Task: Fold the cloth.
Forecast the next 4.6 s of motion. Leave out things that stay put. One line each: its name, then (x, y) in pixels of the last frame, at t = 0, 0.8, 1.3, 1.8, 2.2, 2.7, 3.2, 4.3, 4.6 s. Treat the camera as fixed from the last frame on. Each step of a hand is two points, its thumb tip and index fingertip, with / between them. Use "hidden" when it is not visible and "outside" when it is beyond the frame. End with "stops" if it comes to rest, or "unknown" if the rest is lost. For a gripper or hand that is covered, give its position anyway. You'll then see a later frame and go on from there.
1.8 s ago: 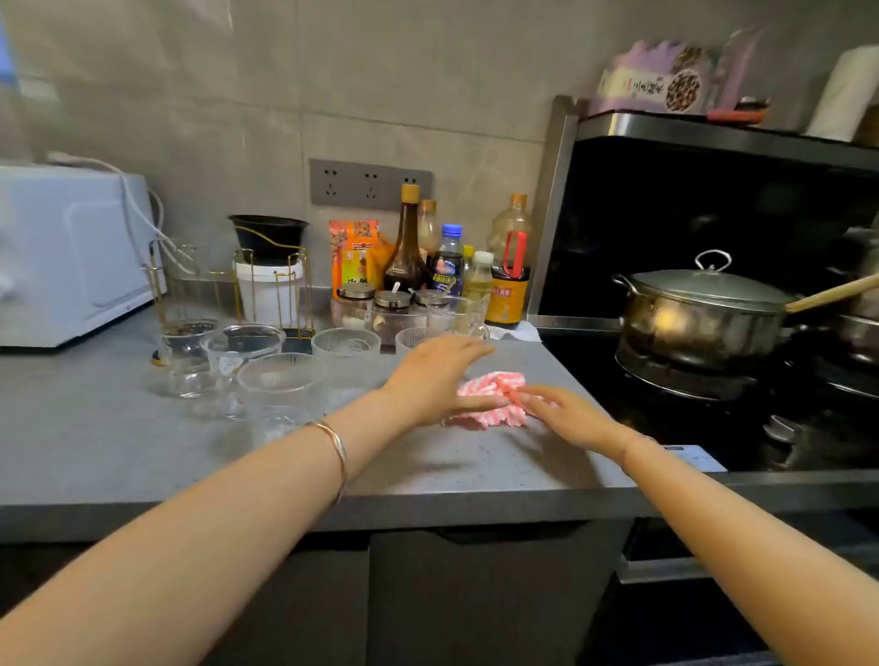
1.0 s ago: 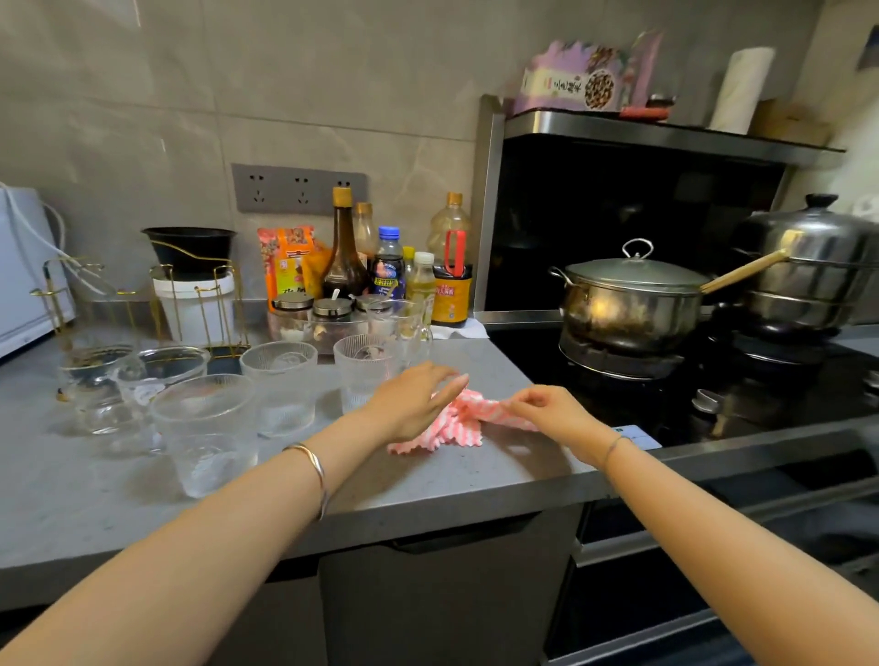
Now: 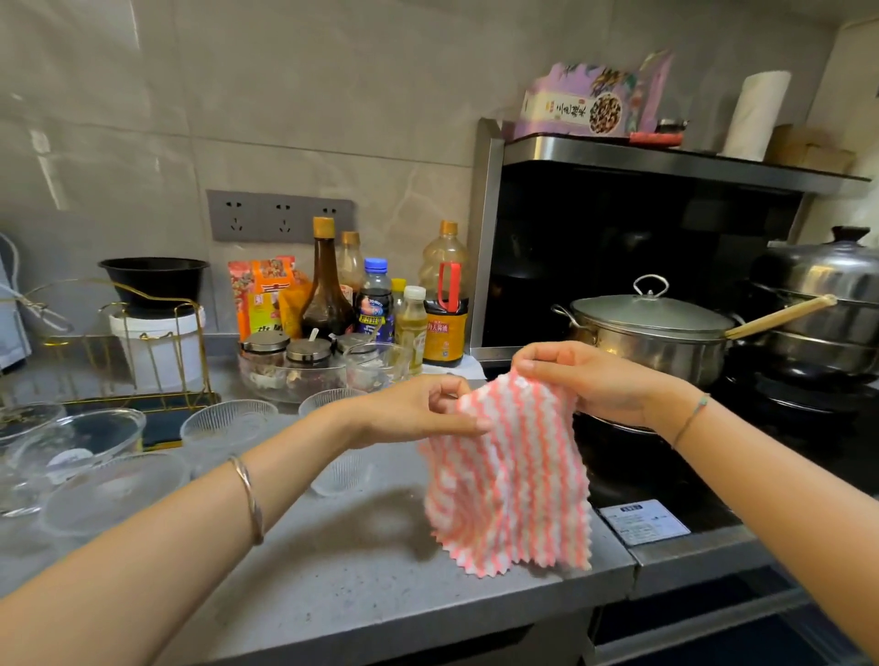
pink and white striped cloth: (511, 474) (486, 510) (479, 490) (470, 495) (480, 492) (469, 503) (488, 507) (503, 506) (493, 498)
left hand: (487, 427)/(475, 422) (443, 500)/(445, 504) (429, 438)/(436, 438) (457, 487)/(463, 457) (431, 477)/(435, 462) (416, 500)/(416, 502) (447, 488)/(453, 500) (480, 499)/(497, 477) (498, 514)/(499, 498)
right hand: (517, 364)/(506, 379) (526, 491)/(516, 486) (514, 452)/(516, 446) (480, 477)/(473, 452) (451, 490)/(439, 483) (409, 553)/(422, 544) (529, 499)/(509, 503) (504, 546)/(495, 521) (514, 509)/(498, 504)

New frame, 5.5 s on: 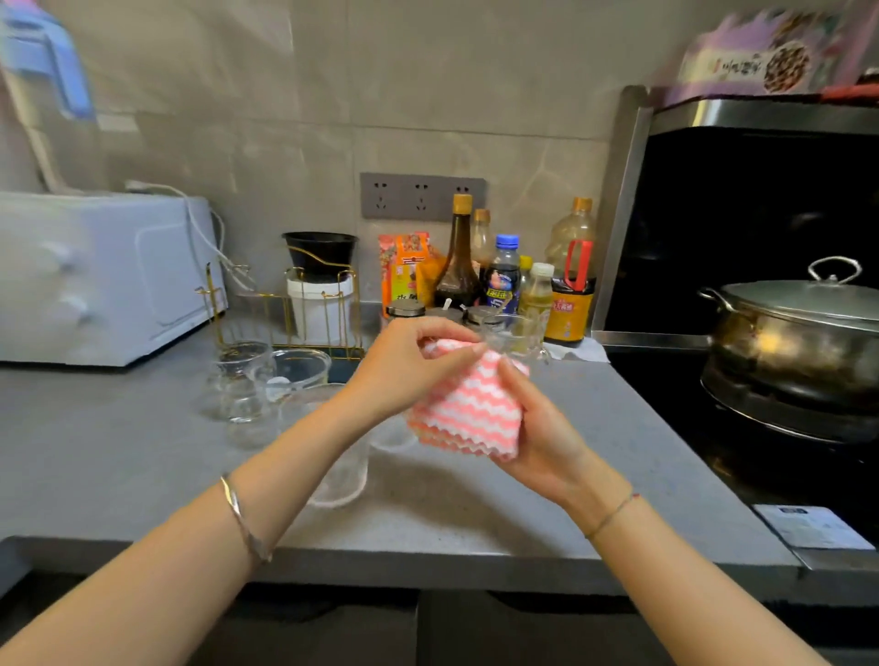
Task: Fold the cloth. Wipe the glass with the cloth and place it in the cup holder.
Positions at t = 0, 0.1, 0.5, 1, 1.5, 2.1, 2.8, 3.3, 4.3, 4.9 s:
pink and white striped cloth: (468, 402) (452, 407) (434, 423) (479, 413) (535, 341) (422, 322) (432, 346) (447, 281) (412, 305) (420, 321)
clear ribbed glass: (327, 446) (327, 446) (317, 446) (360, 424) (444, 347) (423, 321) (424, 315) (424, 325) (418, 314) (426, 311)
left hand: (482, 343)/(482, 340) (434, 339)/(429, 331) (348, 443)/(285, 394) (395, 442)/(340, 379) (404, 314)/(464, 340) (391, 295)/(449, 306) (392, 288)/(464, 317) (406, 304)/(454, 311) (389, 287)/(450, 297) (390, 283)/(439, 299)
right hand: (497, 360)/(451, 366) (479, 367)/(431, 372) (461, 388)/(418, 390) (515, 378)/(469, 378) (574, 315)/(527, 285) (417, 349)/(401, 293) (426, 370)/(409, 320) (443, 297)/(442, 241) (403, 333)/(401, 272) (411, 346)/(403, 286)

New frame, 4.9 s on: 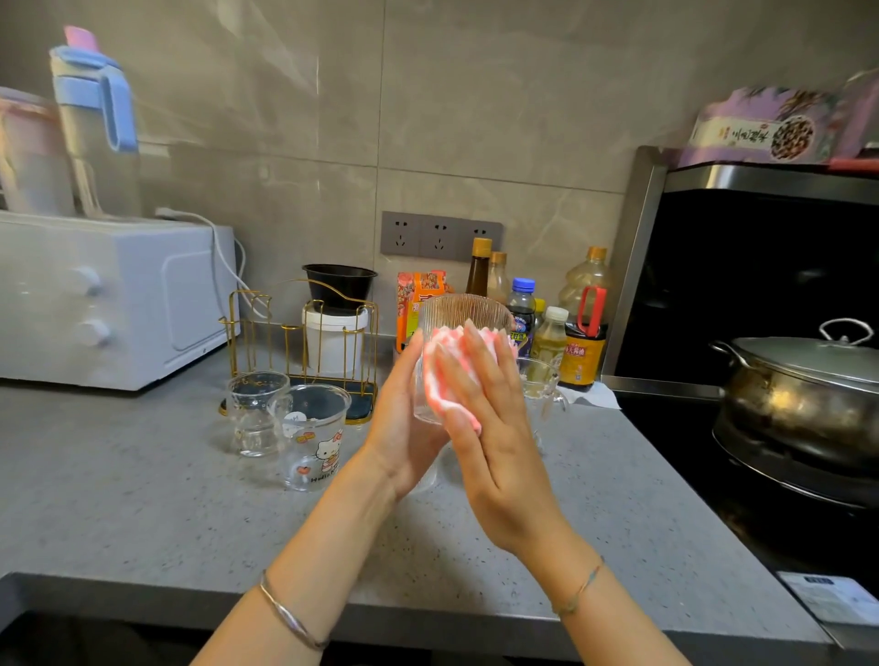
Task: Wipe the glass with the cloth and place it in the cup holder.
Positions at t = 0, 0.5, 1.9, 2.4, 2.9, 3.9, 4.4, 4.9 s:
pink and white striped cloth: (461, 371) (493, 342) (507, 321) (481, 324) (453, 390) (455, 364) (463, 365) (494, 320)
clear ribbed glass: (460, 357) (466, 386) (459, 365) (452, 357) (454, 350) (453, 354) (454, 356) (454, 368)
left hand: (429, 330)/(472, 345) (458, 358)/(500, 367) (455, 353)/(478, 344) (441, 356)/(476, 350) (416, 348)/(474, 347) (429, 349)/(475, 350) (430, 350)/(486, 356) (436, 360)/(479, 363)
right hand: (452, 396)/(446, 335) (493, 367)/(493, 307) (501, 340)/(518, 286) (478, 343)/(488, 285) (436, 420)/(455, 352) (446, 388)/(457, 327) (460, 387)/(468, 323) (497, 332)/(503, 283)

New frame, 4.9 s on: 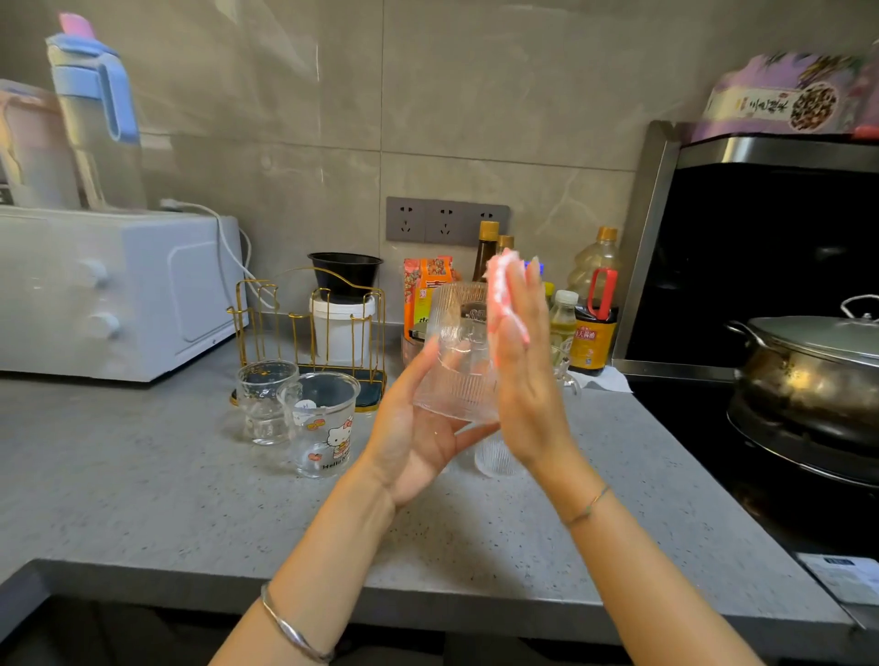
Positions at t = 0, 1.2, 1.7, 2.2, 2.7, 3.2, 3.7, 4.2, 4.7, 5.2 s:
pink and white striped cloth: (504, 302) (463, 361) (506, 348) (543, 274) (481, 373) (481, 357) (485, 370) (467, 364) (463, 354) (476, 362)
clear ribbed glass: (463, 352) (459, 348) (457, 360) (469, 364) (473, 378) (479, 359) (484, 369) (465, 361) (462, 350) (475, 356)
left hand: (445, 343)/(488, 346) (426, 332)/(489, 340) (459, 340)/(486, 353) (469, 358)/(477, 350) (465, 365)/(486, 362) (497, 368)/(454, 329) (499, 398)/(458, 332) (432, 317)/(454, 339) (422, 310)/(461, 355) (469, 327)/(455, 323)
right hand: (507, 314)/(513, 263) (456, 384)/(459, 327) (488, 353)/(504, 311) (557, 225)/(507, 234) (474, 300)/(454, 367) (486, 306)/(472, 360) (476, 328)/(466, 354) (451, 351)/(441, 371) (457, 332)/(442, 349) (469, 315)/(443, 357)

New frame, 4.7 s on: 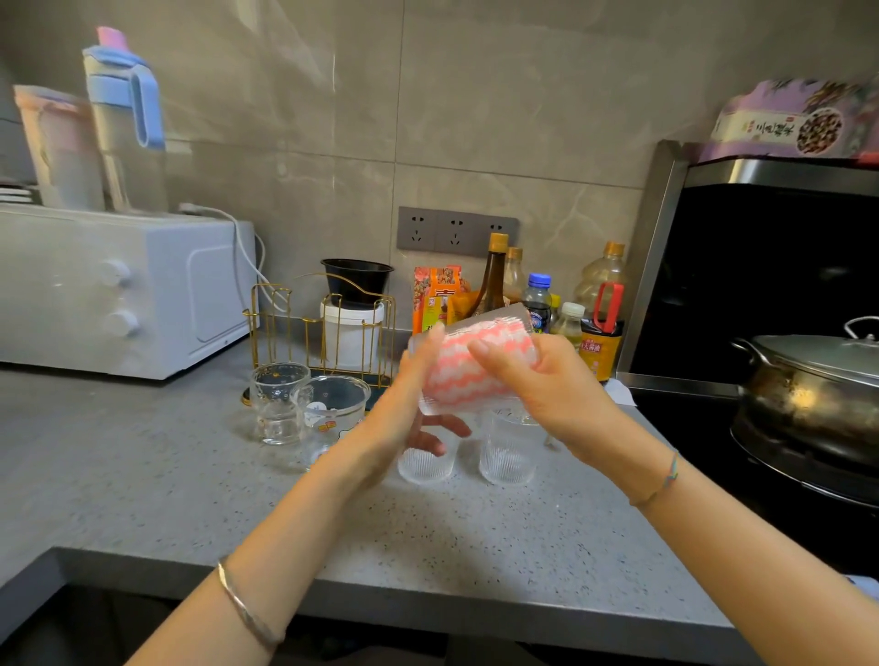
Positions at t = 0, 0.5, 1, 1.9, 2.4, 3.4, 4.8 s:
pink and white striped cloth: (477, 361) (488, 370) (488, 362) (483, 372) (484, 366) (496, 337) (500, 345)
clear ribbed glass: (474, 358) (487, 364) (483, 355) (483, 372) (481, 362) (496, 337) (500, 345)
left hand: (438, 318)/(472, 362) (483, 336)/(467, 332) (458, 313)/(464, 342) (496, 380)/(458, 334) (462, 325)/(467, 349) (487, 339)/(462, 301) (506, 371)/(465, 307)
right hand: (470, 341)/(456, 356) (483, 325)/(457, 364) (482, 327)/(462, 349) (506, 321)/(473, 366) (494, 331)/(463, 361) (503, 289)/(475, 313) (491, 299)/(480, 328)

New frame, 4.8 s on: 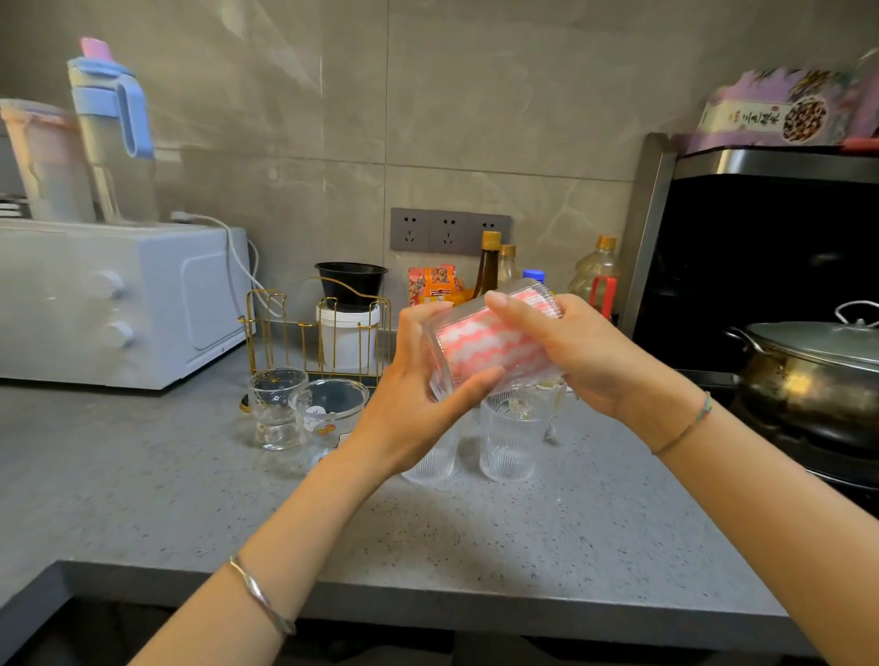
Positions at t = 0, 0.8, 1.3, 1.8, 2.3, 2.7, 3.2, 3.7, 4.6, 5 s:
pink and white striped cloth: (494, 343) (529, 288) (480, 299) (528, 313) (464, 312) (455, 317) (467, 311) (539, 293) (523, 333) (534, 309)
clear ribbed glass: (494, 343) (465, 360) (462, 348) (446, 337) (450, 333) (444, 331) (454, 348) (470, 380) (481, 376) (489, 345)
left hand: (501, 368)/(458, 306) (446, 329)/(476, 344) (432, 311)/(491, 328) (408, 295)/(469, 331) (414, 295)/(480, 315) (420, 289)/(480, 304) (430, 301)/(488, 326) (477, 363)/(487, 365) (483, 346)/(501, 349) (514, 383)/(496, 337)
right hand: (484, 298)/(474, 327) (533, 252)/(514, 266) (451, 300)/(448, 277) (506, 305)/(503, 262) (468, 331)/(464, 274) (460, 341)/(453, 284) (464, 320)/(456, 270) (536, 246)/(540, 249) (478, 300)/(494, 341) (518, 253)/(530, 332)

